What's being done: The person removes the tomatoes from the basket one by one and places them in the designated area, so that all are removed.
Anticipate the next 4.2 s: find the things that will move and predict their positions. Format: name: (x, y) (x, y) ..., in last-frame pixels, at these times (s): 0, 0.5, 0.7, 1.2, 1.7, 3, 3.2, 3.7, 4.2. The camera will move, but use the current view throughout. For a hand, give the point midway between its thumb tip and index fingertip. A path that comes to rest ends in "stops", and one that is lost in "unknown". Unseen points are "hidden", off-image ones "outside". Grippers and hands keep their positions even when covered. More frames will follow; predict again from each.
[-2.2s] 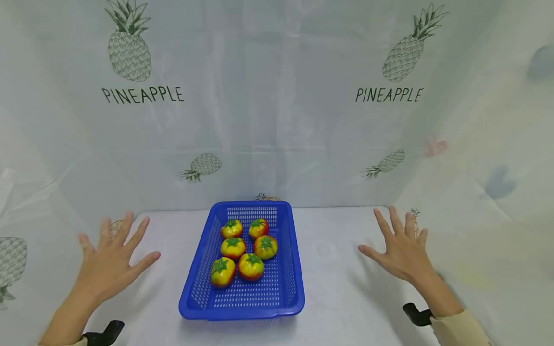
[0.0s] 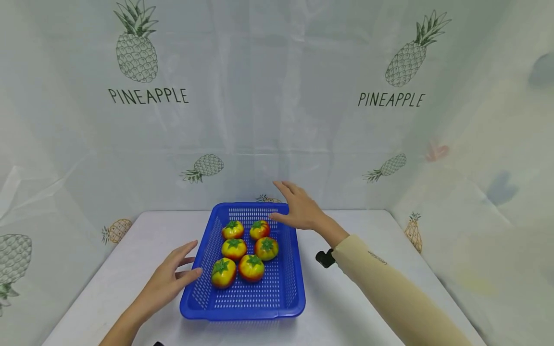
right hand: (272, 200) (249, 206) (246, 207) (242, 211) (237, 214) (230, 225) (229, 226) (228, 229) (229, 231)

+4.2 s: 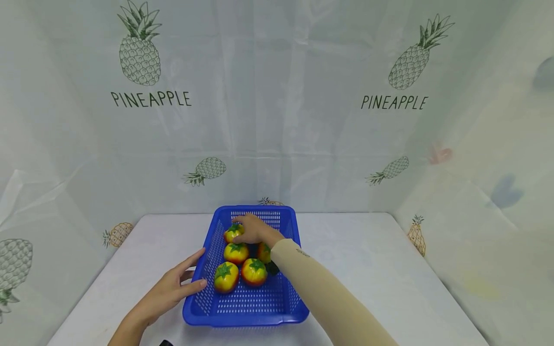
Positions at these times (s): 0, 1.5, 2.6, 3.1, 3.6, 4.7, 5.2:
yellow-red tomato: (234, 233) (233, 234) (239, 229) (245, 225) (257, 222) (306, 212) (316, 216)
right hand: (231, 234) (230, 236) (235, 229) (241, 225) (254, 221) (306, 211) (317, 216)

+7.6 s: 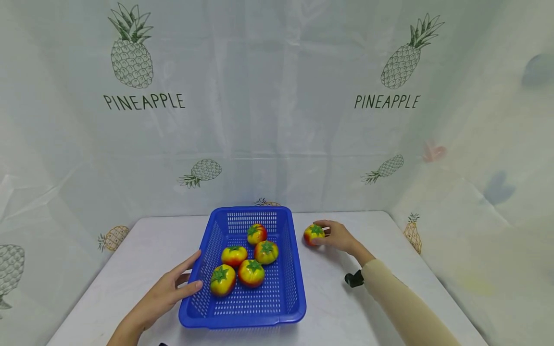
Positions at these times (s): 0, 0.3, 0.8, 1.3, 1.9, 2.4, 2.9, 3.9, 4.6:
right hand: (315, 235) (314, 235) (315, 234) (314, 235) (315, 235) (317, 229) (311, 219) (274, 211) (256, 219)

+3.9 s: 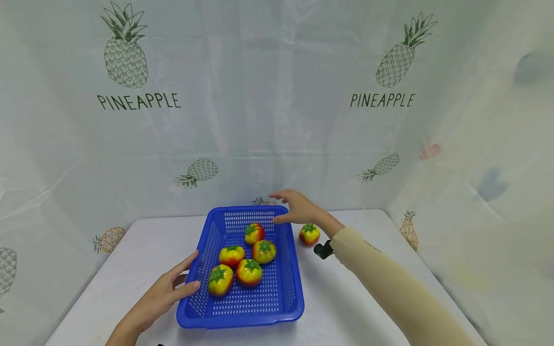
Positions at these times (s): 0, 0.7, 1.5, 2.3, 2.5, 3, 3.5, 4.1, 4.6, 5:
right hand: (271, 210) (253, 219) (247, 225) (249, 233) (249, 234) stops

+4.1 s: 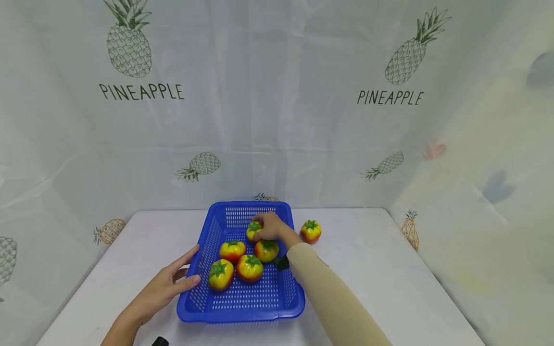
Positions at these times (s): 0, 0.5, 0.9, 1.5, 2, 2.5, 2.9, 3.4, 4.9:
yellow-red tomato: (255, 231) (254, 231) (252, 231) (249, 230) (249, 224) (253, 217) (270, 213) (298, 213) (336, 225)
right hand: (252, 232) (250, 233) (247, 232) (245, 231) (245, 225) (249, 218) (267, 212) (297, 213) (336, 225)

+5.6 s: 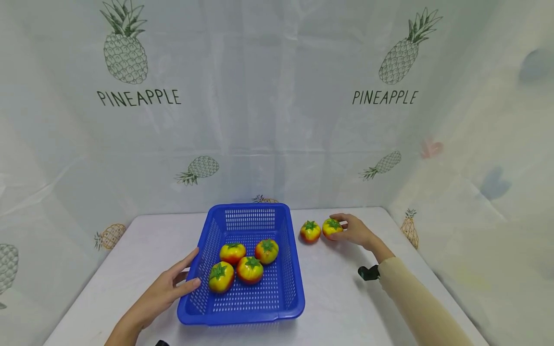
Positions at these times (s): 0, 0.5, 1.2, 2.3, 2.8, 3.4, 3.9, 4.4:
right hand: (333, 229) (334, 231) (334, 232) (334, 232) (336, 231) (339, 219) (321, 206) (293, 197)

